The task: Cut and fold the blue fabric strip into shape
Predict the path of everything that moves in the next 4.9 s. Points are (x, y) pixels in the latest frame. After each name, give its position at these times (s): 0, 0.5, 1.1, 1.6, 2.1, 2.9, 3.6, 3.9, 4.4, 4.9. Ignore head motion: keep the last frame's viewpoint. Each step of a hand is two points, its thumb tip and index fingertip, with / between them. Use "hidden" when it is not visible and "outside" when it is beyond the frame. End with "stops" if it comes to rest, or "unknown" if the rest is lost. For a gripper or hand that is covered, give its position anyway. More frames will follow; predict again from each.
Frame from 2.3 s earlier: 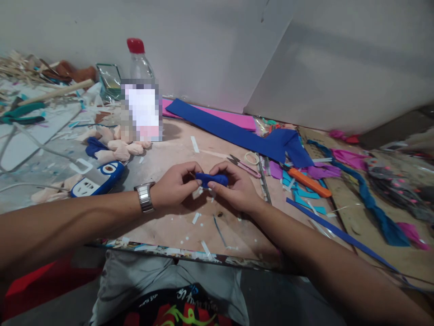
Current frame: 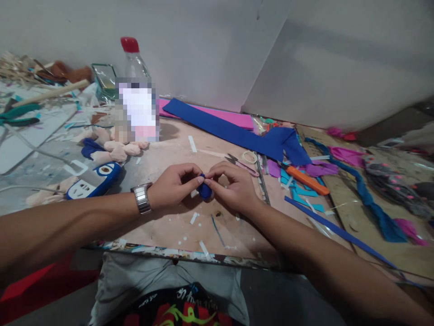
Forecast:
small rolled blue flower bud: (205, 188) (200, 184) (200, 178) (196, 179) (198, 180) (197, 183) stops
left hand: (207, 178)/(203, 183) (204, 176)/(202, 177) (207, 181)/(202, 179) (207, 184)/(203, 183) (205, 178)/(205, 188) (208, 184)/(203, 192) (210, 178)/(202, 190) (207, 177)/(205, 188) (206, 178)/(201, 191) (208, 180)/(201, 191)
right hand: (205, 179)/(206, 179) (203, 179)/(202, 172) (205, 178)/(206, 175) (204, 178)/(205, 174) (207, 178)/(206, 176) (205, 179)/(201, 179) (210, 180)/(197, 177) (208, 180)/(197, 174) (206, 177)/(203, 175) (206, 179)/(205, 178)

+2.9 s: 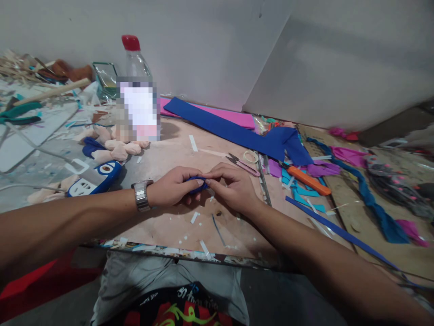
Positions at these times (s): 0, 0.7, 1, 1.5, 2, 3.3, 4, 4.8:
left hand: (209, 184)/(204, 191) (211, 177)/(203, 190) (208, 177)/(206, 187) (206, 178)/(201, 191) (208, 180)/(201, 191) (206, 183)/(202, 193) (205, 191)/(199, 196) (206, 193)/(203, 193)

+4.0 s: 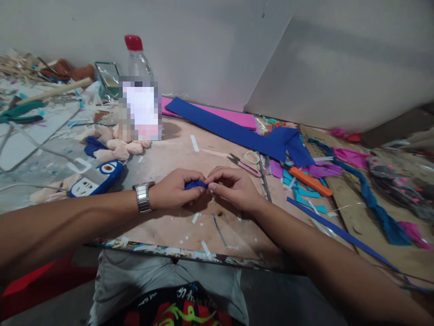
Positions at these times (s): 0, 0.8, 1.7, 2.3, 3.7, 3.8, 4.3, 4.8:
small rolled blue flower bud: (195, 185) (195, 183) (196, 183) (197, 176) (195, 177) (196, 177) stops
left hand: (207, 191)/(201, 197) (208, 193)/(205, 194) (213, 188)/(207, 195) (209, 187)/(207, 175) (208, 186)/(203, 180) (209, 187)/(204, 173) (209, 184)/(206, 169) (208, 188)/(206, 163)
right hand: (206, 186)/(205, 185) (210, 186)/(203, 186) (210, 185)/(206, 185) (212, 176)/(211, 177) (209, 184)/(208, 182) (210, 183)/(209, 182) (210, 181)/(211, 182) (209, 187)/(201, 180)

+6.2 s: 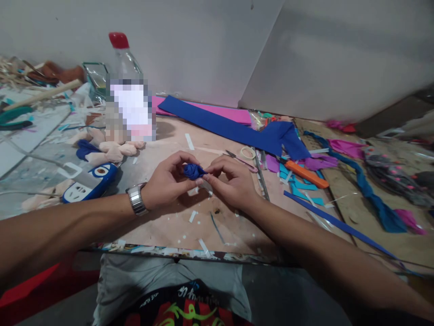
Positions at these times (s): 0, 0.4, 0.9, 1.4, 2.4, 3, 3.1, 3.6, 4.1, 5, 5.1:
small rolled blue flower bud: (193, 171) (194, 171) (194, 176) (193, 175) (191, 168) (193, 166) (195, 166) (198, 165) (207, 174) (213, 172) (214, 171)
left hand: (204, 181)/(198, 165) (205, 180)/(196, 166) (203, 183)/(196, 169) (204, 183)/(196, 170) (205, 178)/(203, 165) (203, 174)/(203, 162) (204, 176)/(204, 160) (207, 178)/(208, 166) (206, 182)/(203, 184) (204, 174)/(197, 170) (204, 174)/(198, 170)
right hand: (203, 175)/(204, 175) (202, 176)/(202, 175) (204, 174)/(205, 176) (206, 175)/(205, 174) (203, 177)/(204, 179) (201, 176)/(201, 170) (201, 177)/(199, 170) (198, 176)/(199, 178) (197, 186)/(201, 168) (199, 176)/(203, 168) (199, 175)/(204, 168)

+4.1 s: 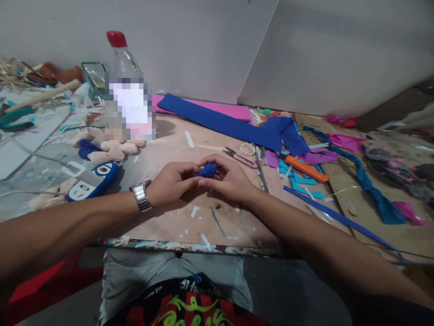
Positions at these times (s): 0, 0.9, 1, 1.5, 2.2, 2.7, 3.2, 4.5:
small rolled blue flower bud: (207, 170) (214, 168) (214, 168) (214, 168) (215, 165) (217, 163) (212, 165) (196, 164)
left hand: (207, 178)/(204, 181) (205, 171)/(198, 167) (205, 170)/(198, 167) (206, 167)/(199, 166) (206, 165)/(198, 164) (204, 164)/(198, 160) (202, 164)/(196, 161) (205, 166)/(200, 168)
right hand: (198, 182)/(202, 165) (199, 172)/(203, 165) (200, 171)/(204, 165) (200, 171)/(202, 164) (202, 166)/(205, 163) (203, 164)/(206, 160) (196, 172)/(201, 162) (197, 167)/(200, 164)

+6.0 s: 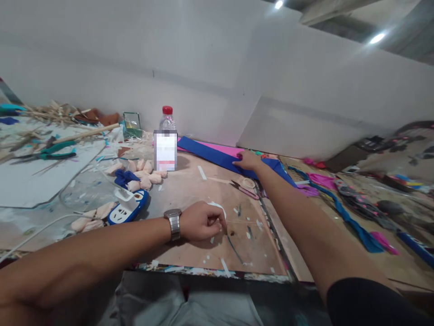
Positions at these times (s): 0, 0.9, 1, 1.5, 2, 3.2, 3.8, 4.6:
long wide blue fabric strip: (221, 158) (245, 145) (240, 166) (222, 190) (220, 193) (219, 192) (221, 193) (220, 197)
left hand: (218, 229)/(223, 231) (222, 208)/(223, 205) (219, 197)/(220, 193) (219, 191)/(215, 189) (220, 193)/(211, 200) unknown
right hand: (234, 162)/(237, 154) (249, 148)/(252, 150) (240, 162)/(241, 162) (221, 187)/(222, 176) (220, 190)/(222, 176) (230, 183)/(230, 178) (231, 182)/(226, 181) (229, 185)/(223, 181)

